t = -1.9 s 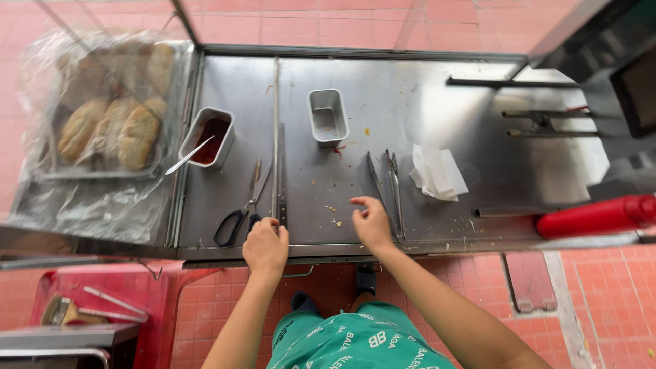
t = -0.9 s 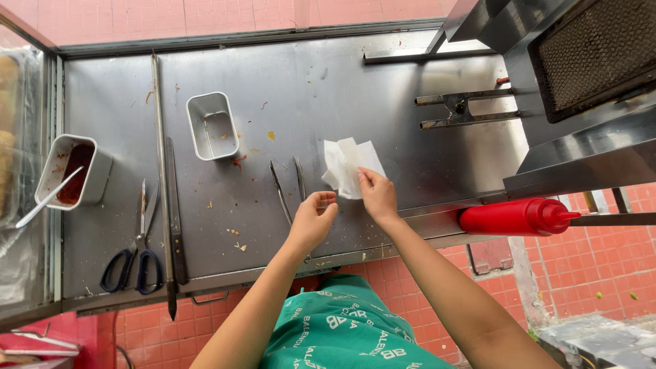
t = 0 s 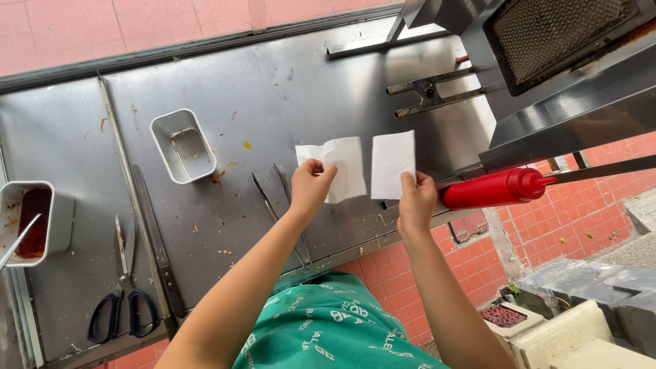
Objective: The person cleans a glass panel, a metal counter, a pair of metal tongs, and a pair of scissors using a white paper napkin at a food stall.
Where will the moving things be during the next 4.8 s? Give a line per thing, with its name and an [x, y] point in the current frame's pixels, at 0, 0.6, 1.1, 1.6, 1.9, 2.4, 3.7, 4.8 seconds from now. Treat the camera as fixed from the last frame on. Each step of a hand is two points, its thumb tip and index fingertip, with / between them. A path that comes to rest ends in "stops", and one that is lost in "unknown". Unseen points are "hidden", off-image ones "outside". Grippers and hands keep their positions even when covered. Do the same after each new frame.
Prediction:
crumpled white paper napkin: [336, 168] [311, 157] [312, 160] [308, 157] [318, 109] outside outside outside
flat folded white napkin: [393, 164] [341, 214] stops
creased white paper napkin: hidden hidden hidden [312, 196] [310, 167] stops
left hand: [332, 167]/[326, 172] [281, 157]/[281, 143] [302, 155]/[293, 162] [294, 145]/[278, 128] [275, 104]/[265, 69] outside [274, 93]/[271, 63] [273, 89]/[270, 61]
right hand: [407, 171]/[409, 170] [327, 170]/[318, 149] [324, 154]/[311, 147] [317, 153]/[308, 152] [332, 99]/[331, 101] outside outside outside

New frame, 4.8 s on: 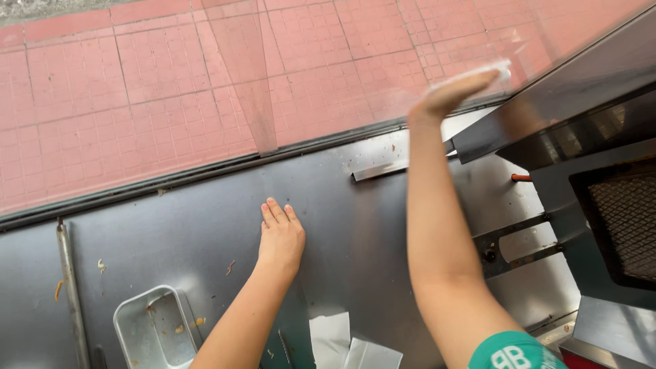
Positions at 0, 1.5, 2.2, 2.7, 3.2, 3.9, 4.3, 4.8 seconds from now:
crumpled white paper napkin: [477, 76] [453, 12] [328, 138] [284, 151] [359, 129] [401, 119] [333, 136] [415, 88]
left hand: [285, 241]/[285, 205] [286, 244]/[281, 212] [286, 127]/[335, 126] [307, 246]/[301, 217] [285, 233]/[279, 207] [283, 247]/[283, 206] [286, 235]/[284, 200] [283, 241]/[281, 206]
right hand: [488, 81]/[483, 72] [413, 94]/[417, 99] [294, 106]/[321, 114] [305, 134]/[307, 147] [380, 118]/[377, 118] [420, 107]/[418, 108] [351, 128]/[361, 132] [411, 102]/[417, 106]

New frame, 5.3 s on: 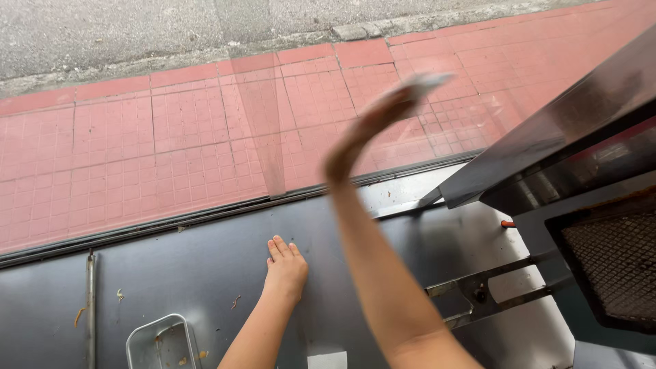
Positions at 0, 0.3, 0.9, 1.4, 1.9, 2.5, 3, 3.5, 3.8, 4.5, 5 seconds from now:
crumpled white paper napkin: [422, 86] [427, 114] [309, 92] [373, 110] [410, 78] [408, 57] [437, 78] [415, 133] [331, 203] [292, 354] outside
left hand: [286, 285]/[288, 244] [286, 289]/[287, 247] [287, 294]/[283, 246] [291, 289]/[289, 240] [290, 288]/[289, 245] [289, 283]/[289, 244] [294, 298]/[288, 244] [298, 295]/[291, 242] [302, 259]/[296, 236] [297, 336]/[294, 302] outside
right hand: [333, 124]/[381, 99] [372, 120]/[407, 99] [265, 150]/[301, 99] [319, 136]/[368, 101] [343, 114]/[393, 83] [342, 117]/[387, 69] [395, 114]/[428, 76] [380, 139]/[413, 120] [368, 195]/[339, 176] [343, 358]/[286, 358] outside

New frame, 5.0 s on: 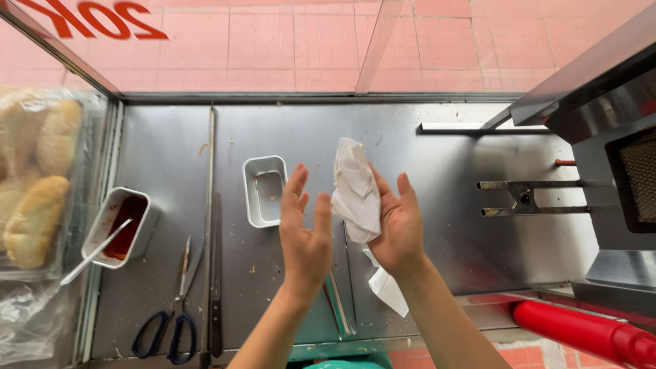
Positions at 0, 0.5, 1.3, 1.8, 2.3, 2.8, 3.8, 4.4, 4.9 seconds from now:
crumpled white paper napkin: [356, 191] [323, 192] [318, 128] outside outside outside [364, 77] [346, 38] [372, 28]
left hand: [322, 196]/[311, 172] [316, 188]/[316, 172] [314, 132]/[309, 116] outside [370, 4]/outside [372, 10]/[370, 6] [350, 82]/[356, 81] [334, 43]/[338, 39] [368, 44]/[373, 27]
right hand: [405, 175]/[357, 162] [345, 194]/[333, 175] [331, 168]/[338, 151] [347, 168]/[352, 153] stops

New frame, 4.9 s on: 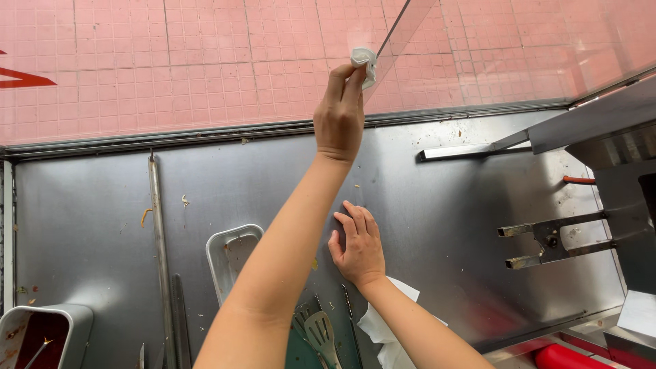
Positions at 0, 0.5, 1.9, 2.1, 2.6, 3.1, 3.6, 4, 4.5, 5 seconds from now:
crumpled white paper napkin: [363, 65] [350, 98] [228, 92] [224, 53] [248, 113] [259, 363] outside outside outside outside
creased white paper napkin: [383, 311] [383, 311] [383, 311] [383, 311] [383, 311] [383, 311] [353, 354] hidden hidden hidden
left hand: [358, 84]/[365, 64] [342, 108]/[345, 98] [238, 87]/[232, 88] [241, 68]/[229, 65] [242, 112]/[245, 105] outside/[261, 327] outside outside outside outside
right hand: [336, 234]/[340, 215] [339, 232]/[342, 214] [333, 235]/[336, 217] [334, 234]/[336, 217] [332, 237]/[335, 219] [333, 234]/[336, 216] [360, 332]/[339, 326] outside outside outside

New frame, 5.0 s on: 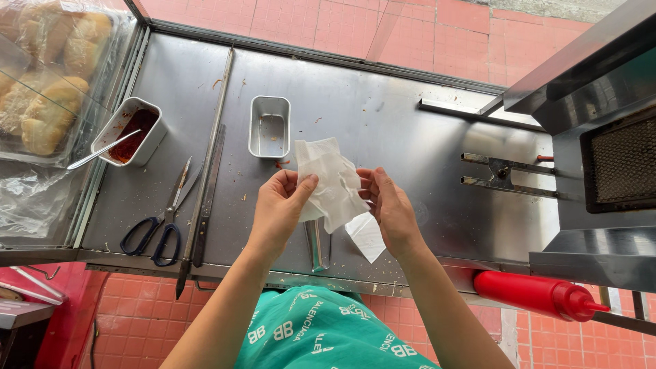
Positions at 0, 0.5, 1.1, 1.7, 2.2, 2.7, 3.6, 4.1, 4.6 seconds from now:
crumpled white paper napkin: [329, 183] [321, 192] [328, 192] [338, 200] [355, 214] [349, 215] [359, 14] outside outside
left hand: [312, 177]/[313, 180] [299, 174]/[299, 176] [299, 168]/[316, 173] [330, 196]/[336, 190] [354, 217]/[355, 204] [355, 211]/[337, 190] [239, 152]/[219, 124] [232, 149]/[230, 125] [231, 156]/[233, 126]
right hand: [377, 172]/[354, 173] [361, 183]/[359, 175] [354, 175]/[351, 186] [361, 174]/[371, 174] [369, 205]/[364, 204] [362, 207]/[349, 204] [364, 36]/[368, 7] [288, 3]/outside [288, 28]/outside

